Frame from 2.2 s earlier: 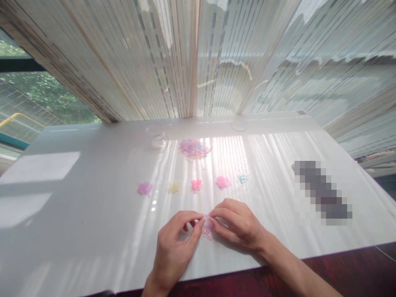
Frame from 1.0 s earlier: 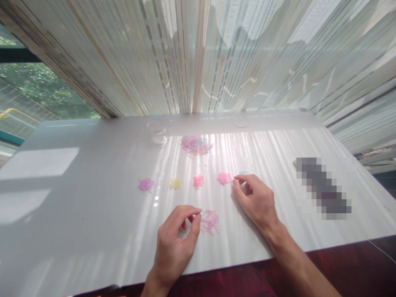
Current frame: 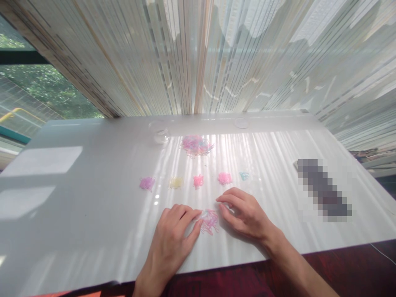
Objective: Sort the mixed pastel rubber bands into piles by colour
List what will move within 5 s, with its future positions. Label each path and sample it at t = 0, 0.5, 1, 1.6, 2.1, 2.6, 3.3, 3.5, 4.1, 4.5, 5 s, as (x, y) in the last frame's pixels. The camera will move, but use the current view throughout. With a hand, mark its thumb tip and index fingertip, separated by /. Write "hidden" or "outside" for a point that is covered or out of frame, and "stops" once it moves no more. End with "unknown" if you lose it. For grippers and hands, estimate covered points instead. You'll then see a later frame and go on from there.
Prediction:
small clump of mixed pastel rubber bands: (210, 221) (210, 221) (207, 223) (209, 220) (207, 222) (209, 221) (209, 221) (209, 221) (209, 221) (204, 223) (201, 223)
light blue rubber band: hidden hidden hidden (212, 206) (207, 211) (217, 204) (248, 177) (247, 176) hidden hidden hidden
right hand: (223, 204)/(217, 203) (218, 212)/(213, 214) (213, 217)/(209, 218) (217, 207)/(214, 207) (213, 214)/(210, 214) (225, 205)/(219, 205) (253, 179)/(251, 179) (251, 178)/(249, 176) (231, 205)/(224, 204) (211, 218)/(206, 216) (208, 219)/(203, 216)

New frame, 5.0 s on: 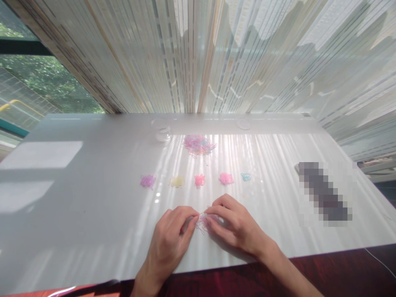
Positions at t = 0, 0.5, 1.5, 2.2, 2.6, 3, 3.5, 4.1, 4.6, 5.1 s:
small clump of mixed pastel rubber bands: (203, 223) (204, 223) (207, 223) (210, 223) (210, 223) (211, 224) (210, 222) (211, 223) (207, 224) (207, 224)
yellow rubber band: hidden hidden hidden hidden hidden (211, 215) (209, 214) (211, 214) (207, 209) (180, 182)
left hand: (194, 217)/(197, 220) (194, 218)/(197, 220) (195, 217)/(198, 218) (204, 218)/(207, 221) (205, 218)/(210, 220) (206, 219)/(209, 218) (202, 217)/(205, 220) (203, 219)/(205, 217) (199, 209)/(203, 214) (173, 184)/(176, 186)
right hand: (209, 219)/(204, 216) (212, 216)/(208, 217) (216, 216)/(210, 216) (214, 217)/(213, 218) (216, 218)/(213, 218) (216, 219)/(214, 220) (216, 216)/(214, 218) (216, 217)/(214, 219) (215, 210)/(215, 213) (214, 207)/(212, 212)

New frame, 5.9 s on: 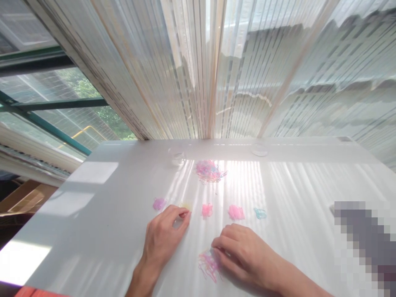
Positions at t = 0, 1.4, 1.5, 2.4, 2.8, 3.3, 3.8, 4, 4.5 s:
yellow rubber band: hidden hidden hidden hidden hidden (208, 248) (202, 246) (201, 249) (186, 232)
left hand: (184, 213)/(187, 217) (194, 252)/(201, 253) (192, 253)/(200, 254) (200, 254)/(203, 260) (203, 254)/(204, 254) (204, 251)/(207, 254) (196, 249)/(198, 250) (195, 250)/(198, 252) (180, 233)/(183, 234)
right hand: (219, 249)/(217, 256) (217, 246)/(213, 250) (215, 251)/(211, 253) (213, 252)/(210, 253) (217, 248)/(212, 249) (215, 251)/(211, 251) (212, 252)/(209, 247) (207, 255)/(205, 255) (205, 241)/(202, 244)

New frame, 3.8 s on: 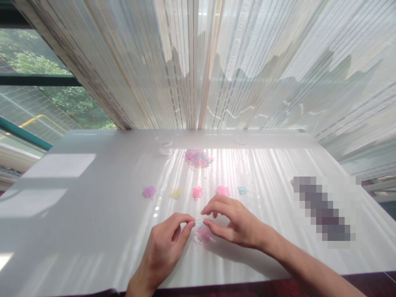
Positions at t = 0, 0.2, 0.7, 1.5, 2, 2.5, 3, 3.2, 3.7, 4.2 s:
yellow rubber band: (196, 220) (196, 222) (180, 212) (171, 193) (171, 194) hidden hidden hidden hidden hidden
left hand: (191, 223)/(193, 224) (190, 225)/(193, 226) (175, 214)/(177, 215) (164, 195)/(166, 200) (165, 196)/(165, 201) (181, 218)/(183, 214) (190, 223)/(195, 227) (190, 225)/(195, 228) (197, 234)/(201, 236) (196, 235)/(200, 237)
right hand: (206, 222)/(203, 219) (202, 225)/(200, 226) (199, 215)/(197, 218) (206, 213)/(204, 217) (206, 215)/(203, 219) (207, 211)/(204, 214) (219, 225)/(213, 227) (218, 229)/(211, 227) (208, 237)/(204, 233) (208, 237)/(204, 235)

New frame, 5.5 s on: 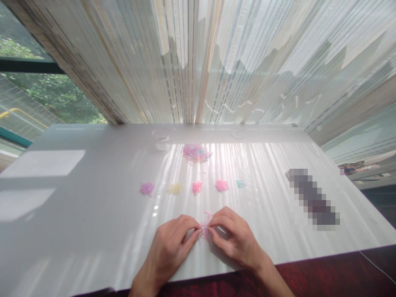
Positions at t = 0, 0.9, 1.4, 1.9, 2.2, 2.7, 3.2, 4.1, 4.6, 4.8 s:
light blue rubber band: hidden (219, 216) (245, 185) (244, 183) (244, 182) (243, 182) (240, 183) hidden hidden hidden
left hand: (198, 228)/(199, 232) (197, 228)/(200, 227) (195, 226)/(199, 224) (195, 225)/(199, 222) (195, 225)/(199, 222) (195, 224)/(199, 222) (195, 224)/(199, 221) (190, 228)/(194, 233) (194, 231)/(197, 235) (193, 232)/(196, 233)
right hand: (212, 228)/(208, 229) (227, 216)/(223, 217) (248, 184)/(247, 186) (248, 183)/(244, 184) (249, 182)/(245, 183) (248, 182)/(244, 183) (244, 185)/(241, 181) (206, 236)/(201, 224) (207, 232)/(201, 230) (209, 231)/(202, 228)

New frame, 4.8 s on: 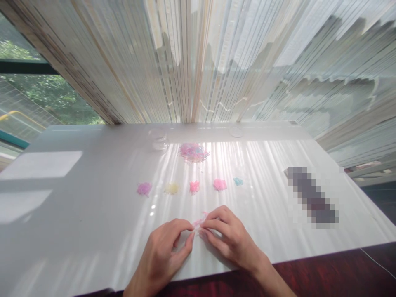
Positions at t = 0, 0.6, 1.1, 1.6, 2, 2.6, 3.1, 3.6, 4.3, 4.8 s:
left hand: (190, 232)/(193, 232) (197, 232)/(202, 231) (197, 235)/(200, 230) (192, 233)/(194, 238) (196, 235)/(200, 233) (197, 229)/(202, 228) (193, 224)/(197, 227) (189, 218)/(192, 222) stops
right hand: (205, 231)/(199, 228) (207, 233)/(203, 231) (207, 232)/(204, 231) (209, 224)/(207, 228) (208, 225)/(206, 228) (210, 230)/(204, 230) (204, 222)/(199, 220) (203, 216)/(197, 215) (203, 217)/(200, 220) (201, 218)/(201, 220)

